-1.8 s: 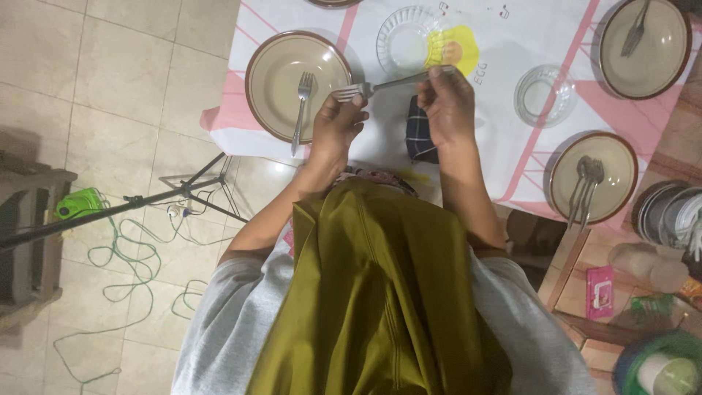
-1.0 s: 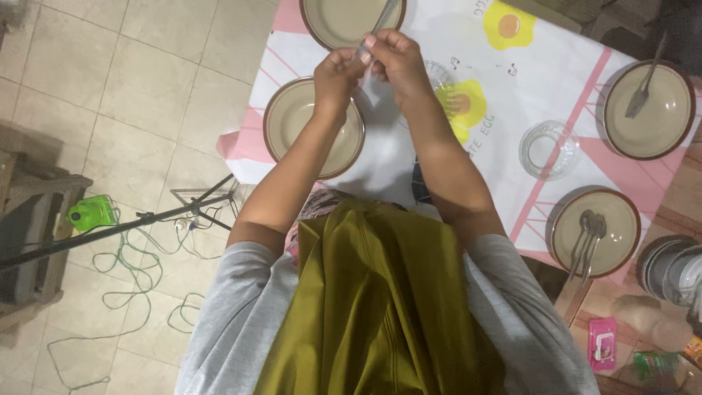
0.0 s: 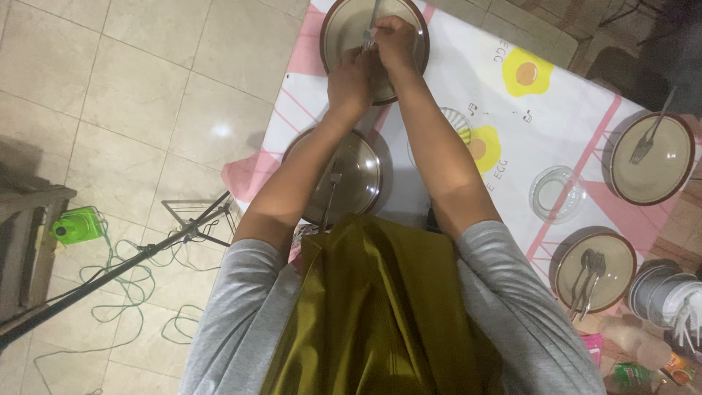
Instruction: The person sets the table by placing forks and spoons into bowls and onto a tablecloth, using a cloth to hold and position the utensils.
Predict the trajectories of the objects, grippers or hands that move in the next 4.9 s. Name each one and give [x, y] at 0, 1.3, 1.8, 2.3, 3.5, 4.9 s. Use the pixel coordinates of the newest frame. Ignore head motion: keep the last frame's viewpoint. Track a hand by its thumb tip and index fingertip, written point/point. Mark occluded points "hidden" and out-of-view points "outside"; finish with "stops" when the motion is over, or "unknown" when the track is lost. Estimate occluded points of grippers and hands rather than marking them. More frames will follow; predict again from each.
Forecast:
left hand: [365, 68]/[372, 46] [395, 159]/[391, 121] [415, 241]/[416, 200] [429, 268]/[430, 230] outside/[495, 369] outside
right hand: [374, 34]/[374, 25] [412, 147]/[414, 139] [433, 228]/[444, 215] [448, 264]/[461, 242] outside/[517, 394] outside

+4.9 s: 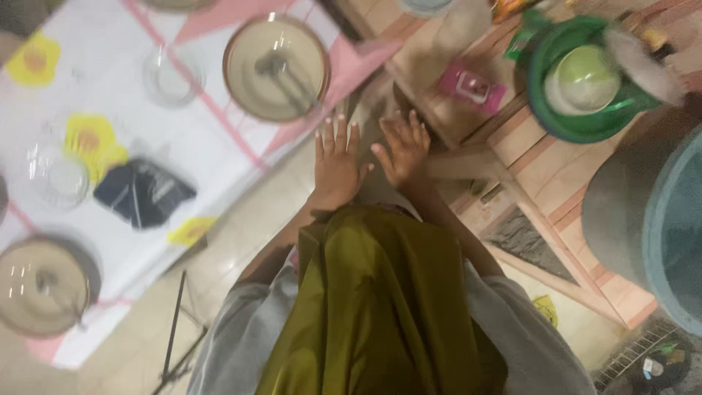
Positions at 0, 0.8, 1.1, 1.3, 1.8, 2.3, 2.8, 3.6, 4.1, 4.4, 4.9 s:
large metal spoon: hidden hidden hidden hidden hidden hidden hidden hidden hidden [436, 9] outside
left hand: [371, 167]/[354, 122] [354, 139]/[343, 87] [382, 105]/[370, 52] [397, 78]/[385, 27] [421, 61]/[414, 13] [426, 51]/[421, 16] [429, 51]/[419, 27] [421, 47]/[415, 43] [419, 38]/[416, 36] [413, 43]/[413, 45] [412, 48]/[412, 52]
right hand: [373, 146]/[383, 119] [361, 120]/[375, 97] [382, 78]/[391, 53] [396, 45]/[405, 17] [449, 12]/outside [438, 28]/[436, 5] [450, 1]/outside [430, 23]/outside [441, 22]/[441, 15] [450, 17]/[450, 13] [481, 0]/outside

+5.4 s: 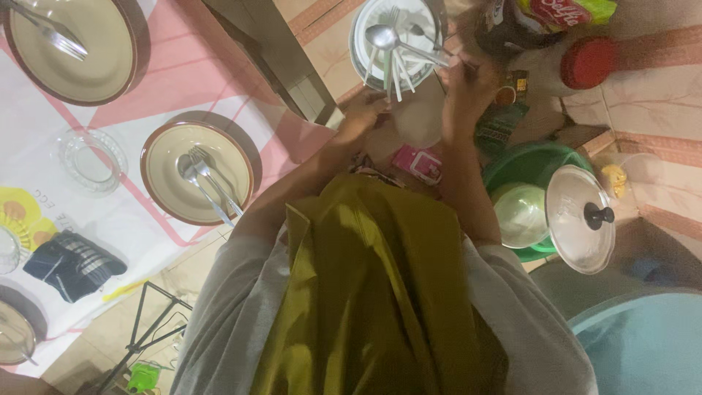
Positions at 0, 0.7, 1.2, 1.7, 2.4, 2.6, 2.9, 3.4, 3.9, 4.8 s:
large metal spoon: [407, 47] [381, 65] [369, 73] [370, 75] [384, 72] [384, 77] [383, 94] [262, 182] [177, 268] [131, 254]
small metal spoon: [434, 42] [403, 62] [410, 58] [400, 52] [405, 27] [405, 27] [405, 27] hidden hidden hidden
left hand: [389, 97]/[388, 95] [397, 73]/[400, 76] [378, 82]/[381, 91] [374, 90]/[380, 96] [384, 96]/[391, 99] [385, 101]/[393, 102] [383, 122]/[389, 122] [278, 207]/[282, 203] [188, 280]/[196, 273] [137, 263]/[147, 257]
right hand: [458, 62]/[461, 56] [429, 82]/[433, 79] [430, 81]/[431, 79] [409, 88]/[414, 72] [395, 71]/[398, 58] [397, 71]/[398, 59] [384, 86]/[388, 85] [258, 176]/[260, 170] [167, 265]/[168, 257] [123, 249]/[124, 244]

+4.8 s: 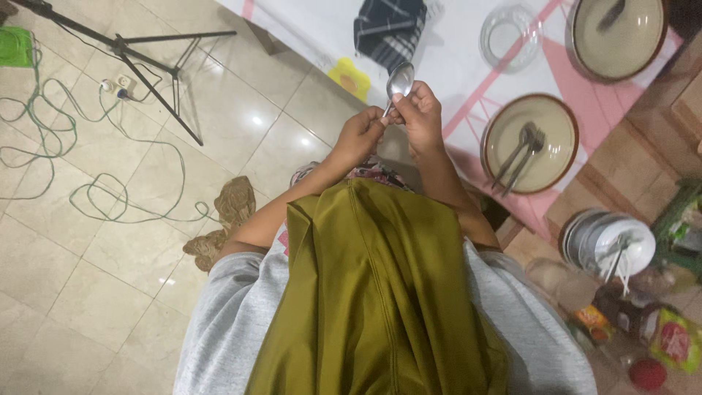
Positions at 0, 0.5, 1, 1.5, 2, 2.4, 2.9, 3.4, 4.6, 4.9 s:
large metal spoon: [391, 104] [367, 65] [364, 48] [368, 72] [355, 86] [358, 83] [361, 76] stops
dark blue checked cloth: [389, 30] [389, 30] [391, 46] [391, 53] [374, 70] [382, 64] [379, 59] [391, 56] [378, 48] [390, 51]
left hand: [386, 119]/[390, 124] [363, 81]/[370, 86] [358, 63]/[366, 71] [356, 80]/[361, 92] [348, 92]/[352, 99] [348, 92]/[352, 100] [354, 82]/[356, 85] [353, 86]/[353, 90] [356, 81]/[363, 90] [355, 84]/[359, 88]
right hand: [397, 95]/[399, 91] [400, 51]/[396, 45] [400, 71]/[400, 55] [386, 68]/[413, 50] [385, 69]/[392, 61] [393, 62]/[402, 53] [384, 58]/[392, 49] [397, 55]/[406, 46] [387, 52]/[390, 46] [392, 49]/[406, 37]

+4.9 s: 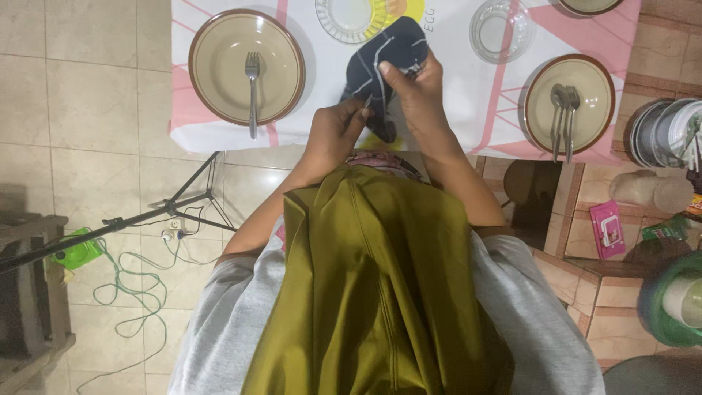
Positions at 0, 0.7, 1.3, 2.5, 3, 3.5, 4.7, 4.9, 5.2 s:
dark blue checked cloth: [384, 68] [371, 75] [385, 65] [380, 65] [389, 65] [377, 82] [387, 77] [379, 84] [390, 70]
right hand: [382, 65]/[389, 48] [376, 72]/[376, 61] [397, 59]/[400, 48] [384, 64]/[386, 53] [395, 62]/[399, 47] [383, 81]/[382, 68] [392, 71]/[394, 59] [385, 80]/[386, 68] [396, 64]/[398, 53]

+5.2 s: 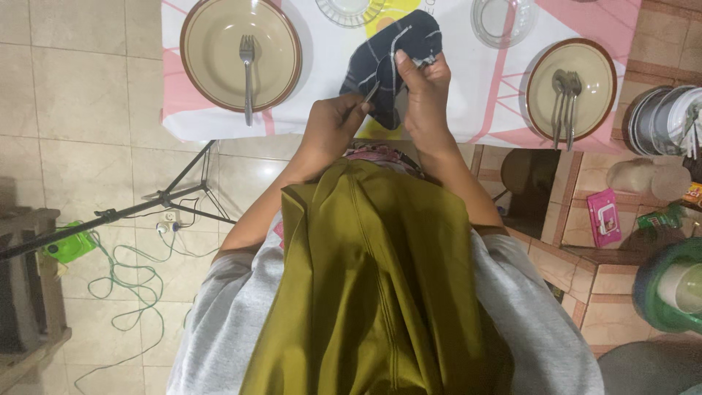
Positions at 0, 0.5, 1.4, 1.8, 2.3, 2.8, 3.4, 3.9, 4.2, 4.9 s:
large metal spoon: [371, 93] [358, 97] [363, 104] [373, 96] [346, 116] [360, 96] [351, 82] [355, 82] [350, 72] [352, 87]
dark blue checked cloth: [389, 60] [368, 76] [378, 80] [384, 65] [370, 101] [386, 69] [358, 62] [377, 51] [352, 57] [370, 75]
left hand: [365, 105]/[369, 108] [357, 106]/[360, 108] [363, 111]/[361, 120] [370, 104]/[377, 109] [338, 131]/[335, 129] [351, 108]/[352, 102] [350, 91]/[351, 90] [351, 94]/[353, 93] [347, 86]/[351, 88] [342, 80]/[325, 59]
right hand: [396, 54]/[398, 42] [373, 72]/[373, 63] [381, 86]/[383, 64] [397, 60]/[402, 46] [363, 107]/[364, 91] [385, 71]/[386, 55] [378, 54]/[370, 51] [389, 46]/[393, 31] [372, 52]/[368, 43] [366, 89]/[366, 57]

